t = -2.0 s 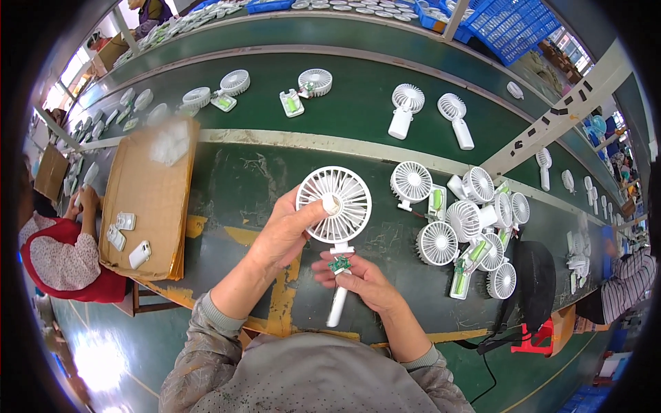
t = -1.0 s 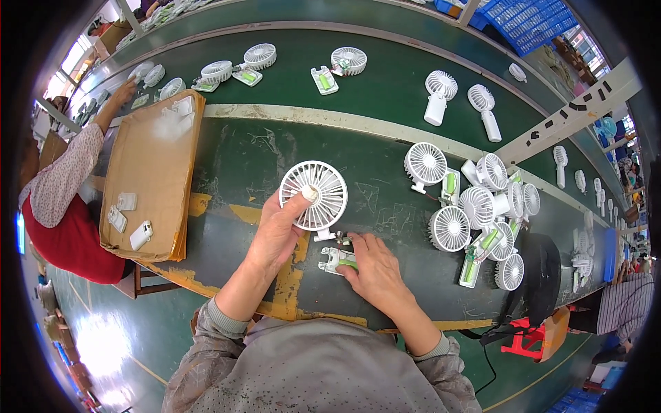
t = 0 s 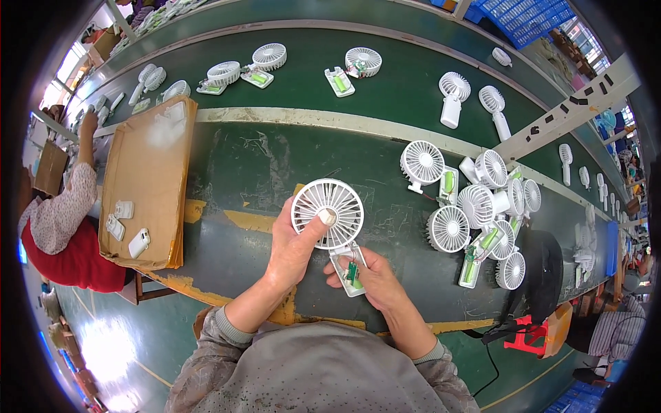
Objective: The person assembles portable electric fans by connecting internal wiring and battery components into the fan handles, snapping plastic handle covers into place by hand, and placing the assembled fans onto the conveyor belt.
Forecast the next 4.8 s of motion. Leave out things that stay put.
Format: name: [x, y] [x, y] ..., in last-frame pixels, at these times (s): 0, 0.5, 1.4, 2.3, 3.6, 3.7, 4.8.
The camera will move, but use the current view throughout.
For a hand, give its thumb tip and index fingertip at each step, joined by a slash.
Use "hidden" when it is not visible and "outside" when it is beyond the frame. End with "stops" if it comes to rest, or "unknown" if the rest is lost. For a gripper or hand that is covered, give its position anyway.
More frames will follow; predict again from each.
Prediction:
white handheld fan: [333, 231] [335, 235] [346, 226] stops
left hand: [327, 214]/[321, 197] [331, 217]/[327, 202] [337, 250]/[337, 237] [332, 248]/[335, 245] [330, 259]/[348, 245] [331, 259]/[348, 245] [346, 267]/[351, 255]
right hand: [343, 258]/[333, 256] [341, 259]/[333, 262] [353, 238]/[340, 243] [366, 235]/[343, 241] [347, 256]/[340, 240] [347, 257]/[340, 240] [349, 232]/[343, 234]

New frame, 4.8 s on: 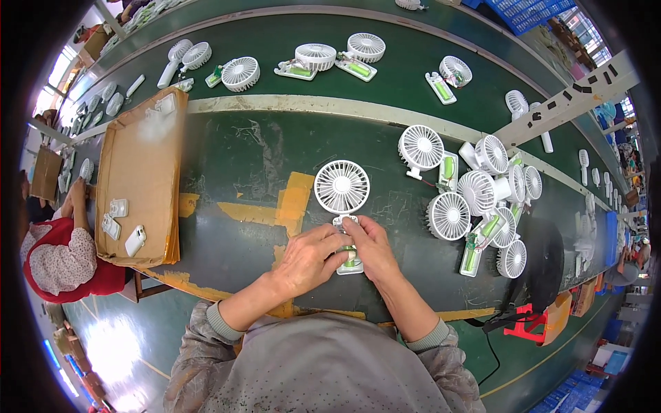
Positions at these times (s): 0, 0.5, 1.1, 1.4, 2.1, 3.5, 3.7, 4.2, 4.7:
white plastic handle cover: [135, 241] [135, 241] [135, 241] [135, 241] [138, 211] [335, 248] stops
left hand: [343, 257]/[348, 244] [337, 253]/[332, 246] [329, 249]/[326, 249] [230, 231]/[231, 221] [148, 228]/[143, 221] [334, 271]/[319, 232] [334, 269]/[316, 232] [332, 272]/[316, 236] [337, 268]/[320, 244]
right hand: [346, 220]/[340, 222] [348, 218]/[340, 222] [347, 219]/[339, 218] [358, 216]/[349, 217] [346, 218]/[337, 218] [347, 243]/[331, 220] [346, 245]/[329, 220] [342, 250]/[329, 221] [340, 237]/[332, 222]

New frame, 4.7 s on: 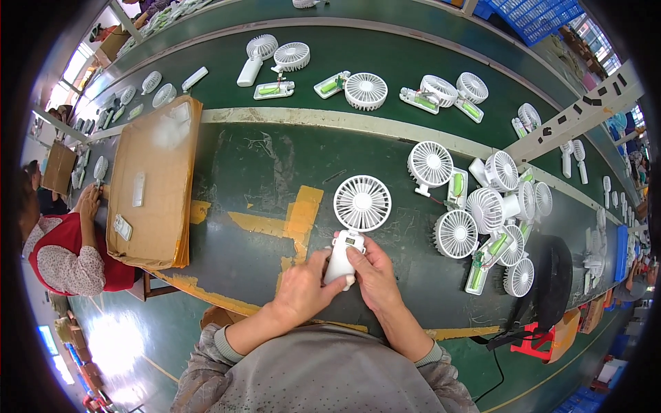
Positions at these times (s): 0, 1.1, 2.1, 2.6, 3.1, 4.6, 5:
white handheld fan: [356, 223] [291, 135] [282, 52] stops
white handheld fan: [287, 66] [287, 66] [323, 65] [319, 205] [326, 224] [333, 241] [332, 239]
white plastic handle cover: [343, 259] [269, 157] [277, 69] stops
left hand: [345, 280]/[330, 256] [278, 176]/[277, 164] [317, 111]/[316, 97] [335, 273]/[329, 241] [331, 204]/[314, 176] [346, 262]/[335, 252] [342, 260]/[336, 264]
right hand: [350, 249]/[343, 235] [353, 243]/[345, 231] [347, 245]/[338, 236] [354, 248]/[342, 238] [364, 252]/[346, 255] [350, 257]/[344, 255] [347, 257]/[342, 254]

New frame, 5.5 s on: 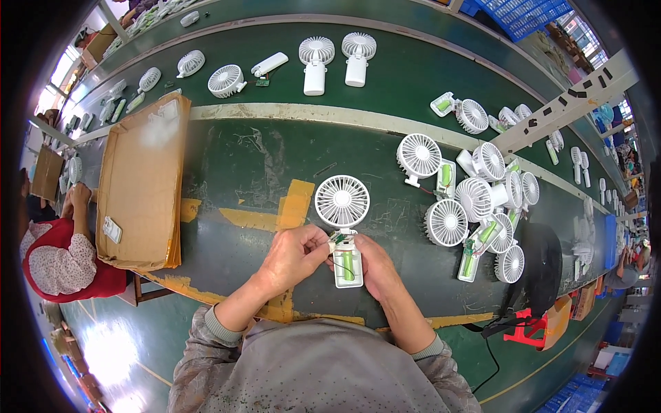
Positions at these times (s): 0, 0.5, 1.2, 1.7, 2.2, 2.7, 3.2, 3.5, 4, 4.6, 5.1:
white handheld fan: [344, 224] [344, 224] [343, 224] [341, 225] [341, 223] [343, 221] [346, 219] [347, 220] [343, 214] [354, 216] [352, 212]
white plastic handle cover: [163, 132] [163, 132] [163, 132] [163, 132] [163, 132] [163, 132] [163, 132] [163, 132] [163, 132] [174, 129] [223, 169]
left hand: [327, 247]/[325, 250] [327, 245]/[327, 242] [328, 250]/[340, 236] [332, 264]/[342, 243] [334, 255]/[343, 241] [332, 241]/[338, 227] [332, 239]/[336, 222] [322, 247]/[328, 236] [330, 261]/[333, 251] [179, 139]/[178, 134] [231, 172]/[232, 171]
right hand: [358, 234]/[339, 238] [355, 235]/[338, 237] [355, 239]/[339, 240] [343, 253]/[336, 238] [343, 251]/[335, 238] [345, 245]/[336, 237] [345, 233]/[336, 233] [347, 231]/[338, 231] [347, 228]/[339, 228] [357, 228]/[349, 227] [356, 223]/[347, 223]

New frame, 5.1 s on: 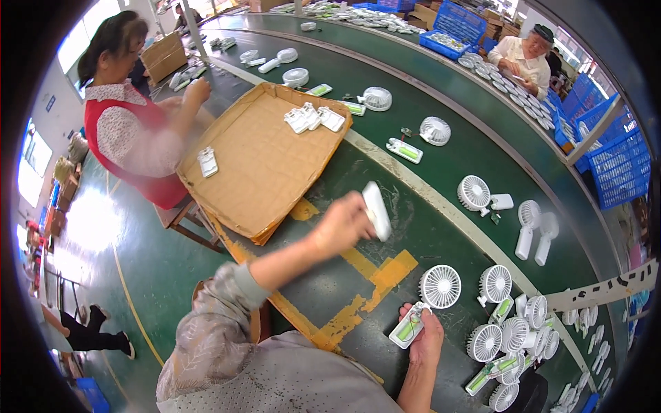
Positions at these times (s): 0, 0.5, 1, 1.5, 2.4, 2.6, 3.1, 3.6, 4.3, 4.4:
white handheld fan: [430, 300] [434, 303] [453, 307] [479, 313] [495, 324] [503, 344] [518, 365] [495, 322] [488, 297] [488, 295]
white plastic handle cover: [377, 211] [392, 293] [415, 305] [449, 329] [454, 337] [452, 347] [472, 370] [476, 341] [472, 320] [472, 317]
left hand: [369, 213]/[371, 213] [353, 302]/[357, 285] [369, 316]/[369, 290] [388, 341]/[401, 305] [378, 342]/[396, 309] [377, 325]/[387, 298] [396, 317]/[394, 304] [410, 335]/[400, 326] [426, 317]/[421, 317] [426, 316]/[422, 316]
right hand: [428, 310]/[420, 305] [424, 312]/[415, 305] [421, 312]/[412, 304] [414, 325]/[411, 302] [407, 312]/[405, 301] [405, 302]/[403, 288] [416, 308]/[413, 292] [433, 326]/[433, 307] [439, 303]/[439, 288] [440, 302]/[439, 286]

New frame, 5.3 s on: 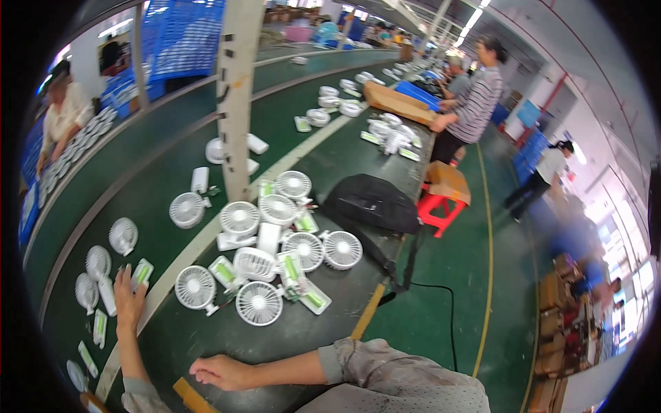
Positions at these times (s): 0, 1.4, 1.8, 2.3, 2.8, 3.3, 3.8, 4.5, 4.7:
white handheld fan: [128, 247] [189, 361] [190, 383] [177, 392] [203, 391] [232, 393] [174, 393] [213, 382] [211, 371]
left hand: [138, 287]/[126, 268] [188, 359]/[160, 341] [186, 381]/[160, 364] [159, 394]/[148, 384] [215, 383]/[184, 369] [233, 397]/[207, 368] [160, 395]/[165, 382] [190, 400]/[189, 374] [195, 380]/[189, 364]
right hand: [200, 376]/[195, 372] [247, 408]/[229, 387] [254, 411]/[239, 394] [245, 399]/[242, 389] outside outside [250, 409]/[246, 402] [232, 369]/[234, 378] [240, 382]/[235, 382]

